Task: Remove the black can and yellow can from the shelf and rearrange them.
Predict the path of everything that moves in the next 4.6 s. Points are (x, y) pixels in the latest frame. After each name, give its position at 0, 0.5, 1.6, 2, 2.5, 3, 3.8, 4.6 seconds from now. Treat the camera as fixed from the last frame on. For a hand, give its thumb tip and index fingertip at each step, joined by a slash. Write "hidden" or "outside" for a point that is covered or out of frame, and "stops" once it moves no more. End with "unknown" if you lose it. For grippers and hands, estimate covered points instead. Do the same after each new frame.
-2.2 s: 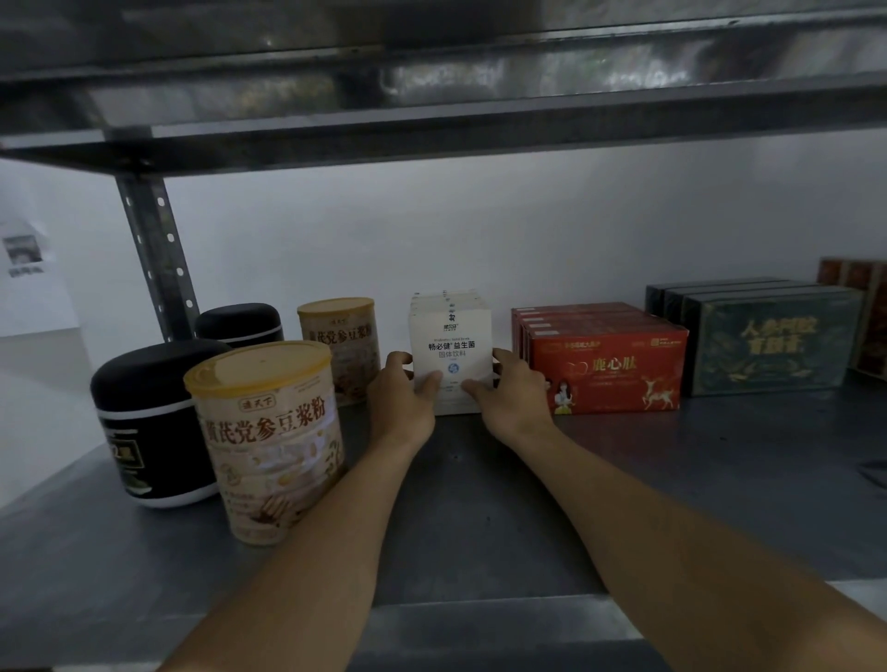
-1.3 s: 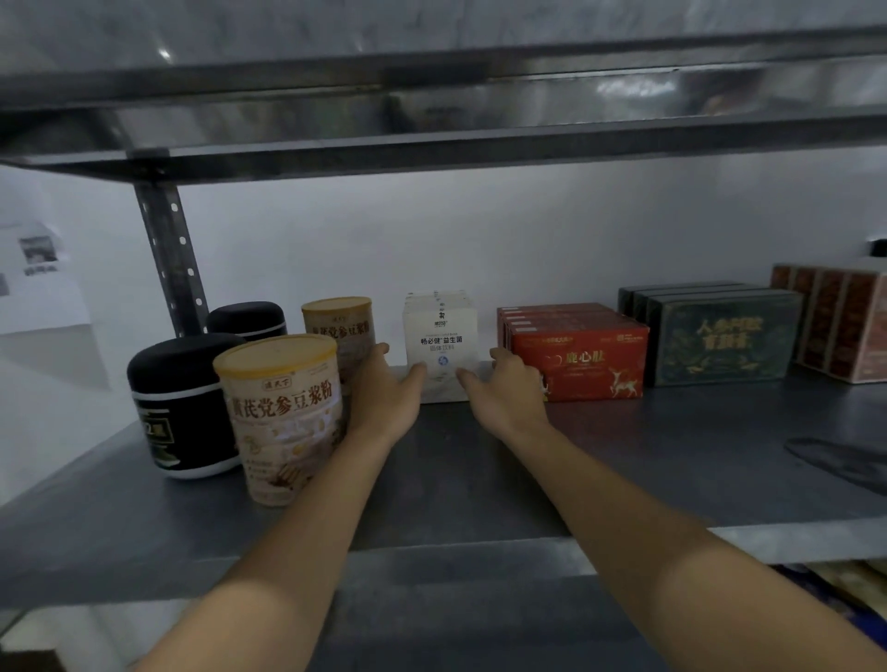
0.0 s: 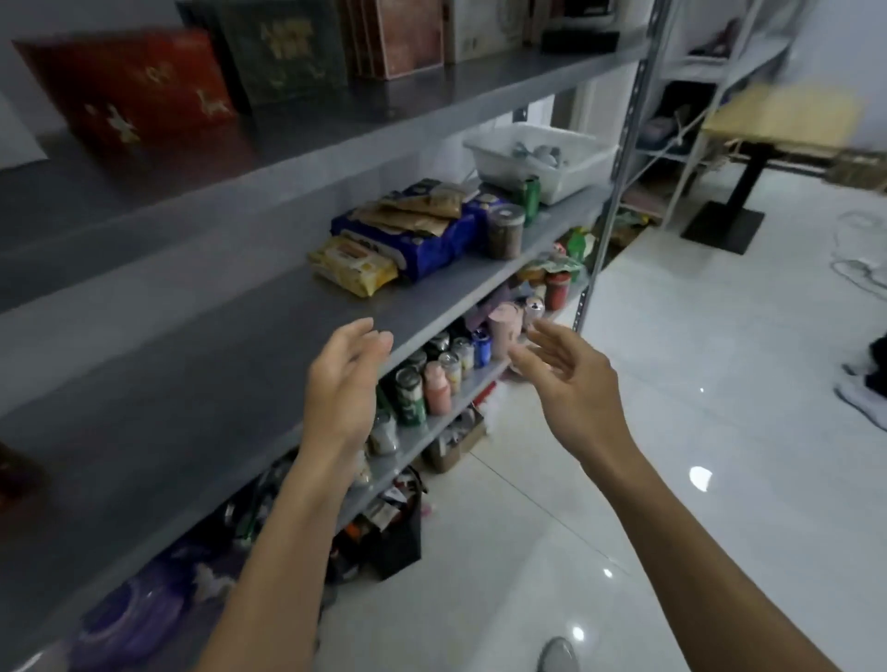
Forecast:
left hand: (383, 329)/(379, 313) (574, 388)/(569, 377) (658, 227)/(653, 226) (675, 205)/(671, 201) (660, 197)/(649, 196) (640, 172)/(633, 169) (654, 104)/(641, 102) outside
right hand: (508, 343)/(527, 314) (686, 444)/(695, 426) (758, 266)/(772, 266) (766, 218)/(770, 218) (731, 179)/(729, 179) (696, 164)/(691, 165) (696, 88)/(668, 90) outside

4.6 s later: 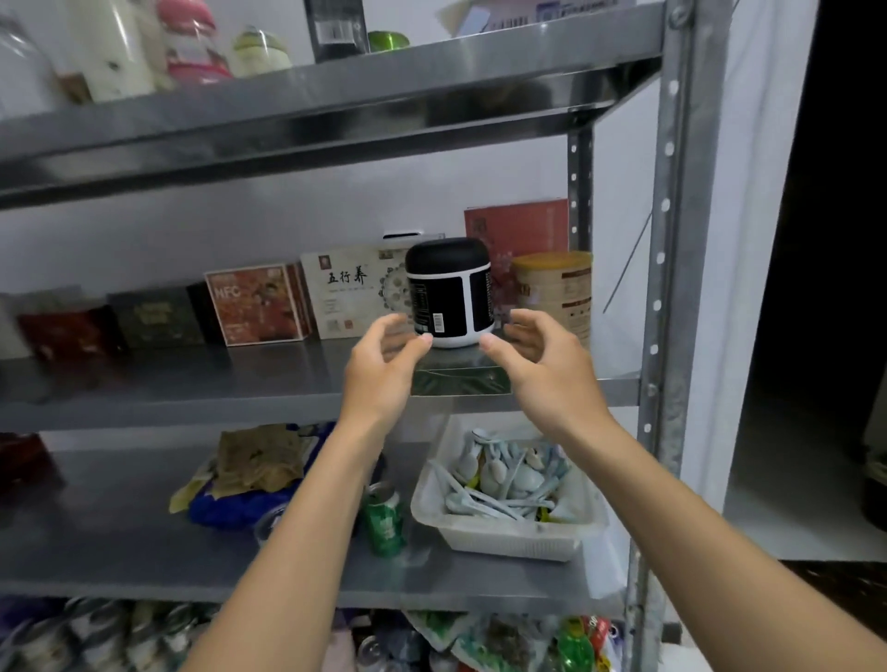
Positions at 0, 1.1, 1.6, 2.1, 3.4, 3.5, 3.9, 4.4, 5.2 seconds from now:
black can with white trim: (450, 292) (448, 291) (444, 287) (368, 262) outside outside outside outside outside
yellow-lidded can: (553, 294) (552, 306) (545, 281) (485, 255) outside outside outside outside outside
left hand: (428, 330)/(413, 312) (485, 312)/(407, 245) (477, 303)/(420, 242) (409, 281)/(330, 212) outside outside unknown
right hand: (479, 332)/(505, 308) (507, 305)/(582, 275) (500, 280)/(570, 248) (439, 258)/(504, 225) outside outside outside outside outside

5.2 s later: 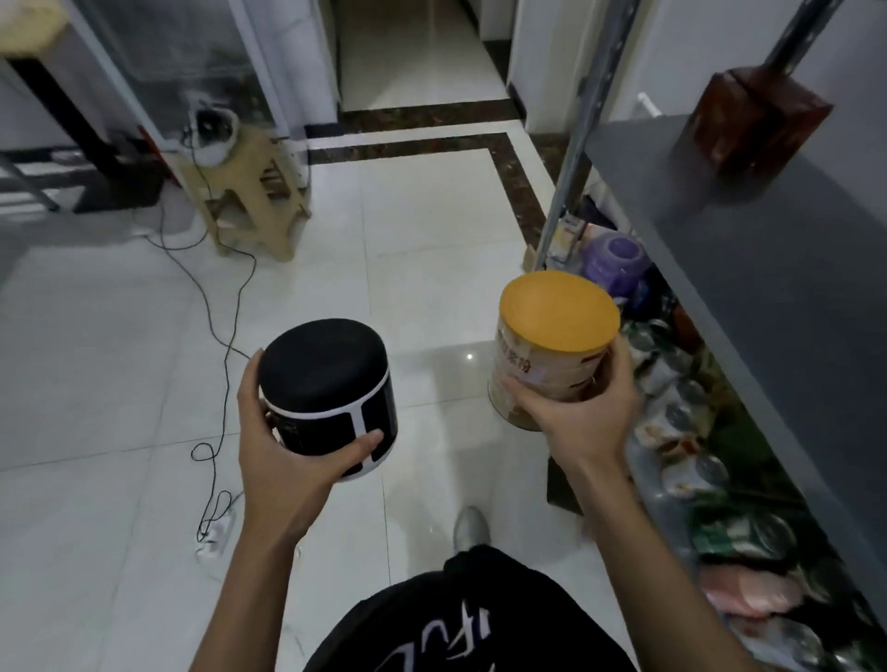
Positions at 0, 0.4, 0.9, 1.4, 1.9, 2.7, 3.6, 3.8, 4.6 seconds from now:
black can with white trim: (328, 398) (341, 238) (363, 118) (409, 64) (464, 11) outside outside outside outside
yellow-lidded can: (552, 349) (522, 218) (498, 152) (521, 97) (546, 37) outside outside outside outside
left hand: (380, 441)/(276, 345) (380, 275)/(301, 207) (383, 157)/(348, 89) (421, 103)/(398, 37) (471, 53)/outside outside outside outside outside
right hand: (505, 377)/(590, 314) (486, 244)/(548, 192) (463, 171)/(530, 143) (488, 116)/(549, 93) (511, 54)/(576, 38) outside outside outside outside

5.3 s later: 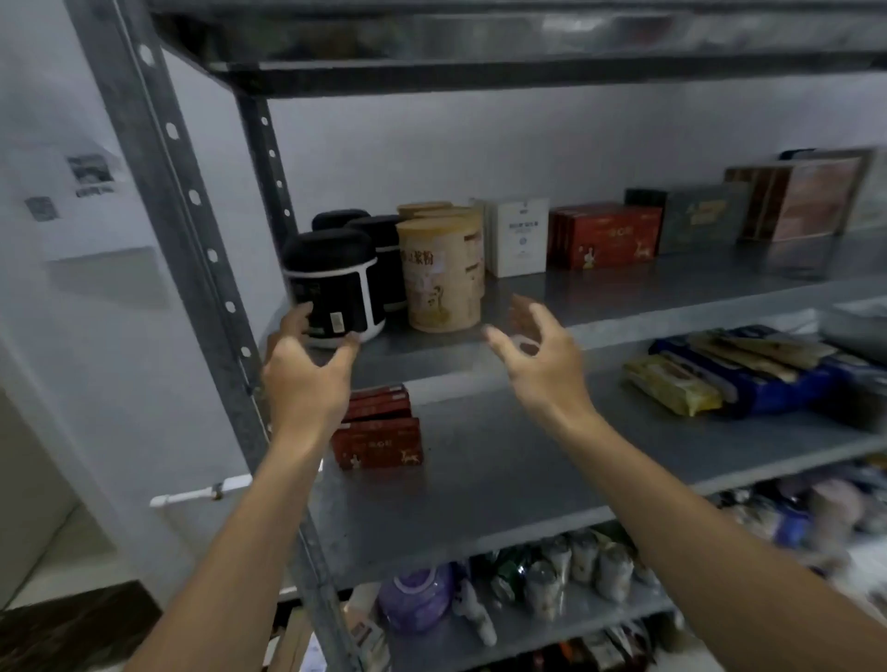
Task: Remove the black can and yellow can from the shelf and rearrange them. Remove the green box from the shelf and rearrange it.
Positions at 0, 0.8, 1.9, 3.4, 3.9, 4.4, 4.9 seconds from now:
left hand: (352, 327)/(315, 299) outside/(730, 659) outside outside outside outside outside
right hand: (485, 324)/(510, 292) outside outside outside outside outside outside

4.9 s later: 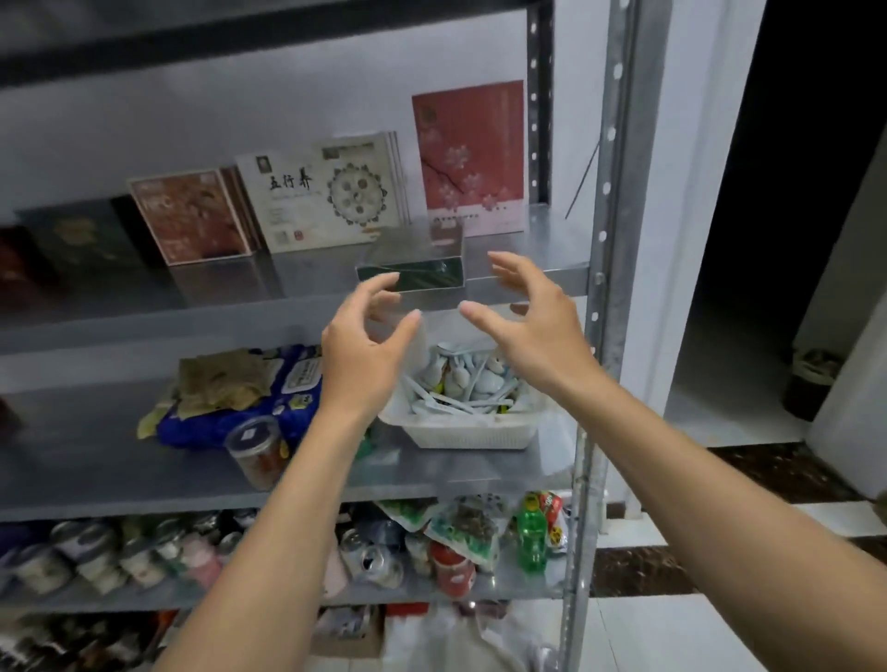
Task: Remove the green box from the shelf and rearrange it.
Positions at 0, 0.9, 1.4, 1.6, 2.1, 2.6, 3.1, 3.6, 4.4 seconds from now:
dark green box with gold lettering: (413, 256) (398, 268) (318, 275) (303, 326) (303, 652) outside outside outside outside
left hand: (415, 307)/(400, 273) (375, 296)/(384, 248) (274, 301)/(285, 235) (194, 310)/(166, 242) outside outside outside outside outside
right hand: (461, 302)/(486, 252) (430, 304)/(427, 240) (344, 303)/(349, 246) (299, 352)/(327, 309) (279, 655)/(302, 592) outside outside outside outside

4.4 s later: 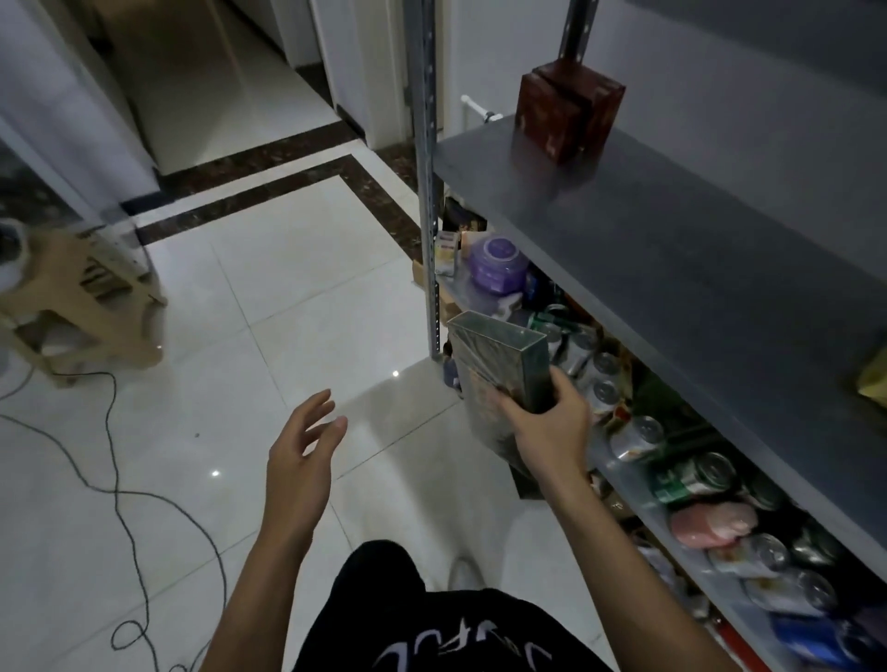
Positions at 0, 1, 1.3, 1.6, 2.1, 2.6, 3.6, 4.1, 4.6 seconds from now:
dark green box with gold lettering: (499, 388) (540, 167) (655, 25) outside outside outside outside outside outside
left hand: (339, 416)/(332, 388) (537, 123)/(583, 50) outside outside outside outside outside outside outside
right hand: (494, 393)/(514, 371) (529, 175)/(564, 136) (627, 23)/outside outside outside outside outside outside outside

